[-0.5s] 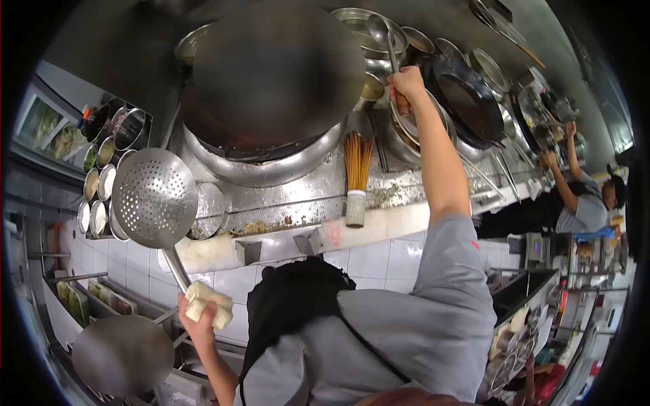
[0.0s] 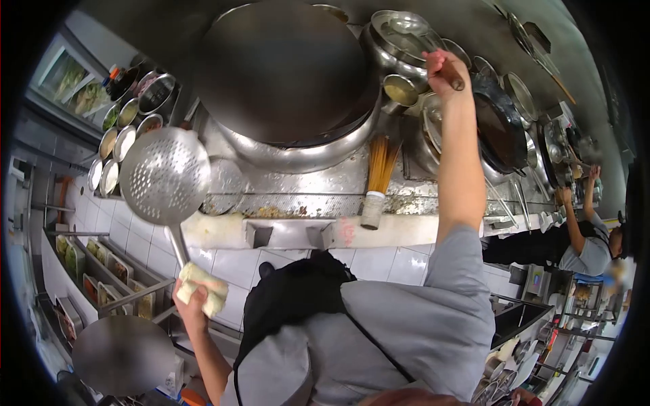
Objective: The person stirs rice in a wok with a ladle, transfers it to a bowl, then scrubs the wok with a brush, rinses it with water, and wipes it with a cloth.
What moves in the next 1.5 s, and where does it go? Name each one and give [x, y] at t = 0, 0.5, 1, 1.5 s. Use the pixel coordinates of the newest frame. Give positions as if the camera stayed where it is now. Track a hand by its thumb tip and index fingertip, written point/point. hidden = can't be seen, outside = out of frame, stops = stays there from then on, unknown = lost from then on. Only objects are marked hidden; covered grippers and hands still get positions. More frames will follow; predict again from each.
perforated steel skimmer: [166, 181] [133, 195] [117, 208] [149, 193]
steel ladle with wooden handle: [427, 43] [256, 150] [213, 256] [245, 272]
pale yellow cloth: [202, 288] [167, 295] [146, 304] [159, 295]
left hand: [200, 288]/[190, 271] [166, 299]/[164, 282] [143, 306]/[141, 284] [154, 296]/[155, 273]
right hand: [436, 48]/[430, 52] [294, 152]/[254, 158] [255, 289]/[224, 285] [278, 317]/[255, 319]

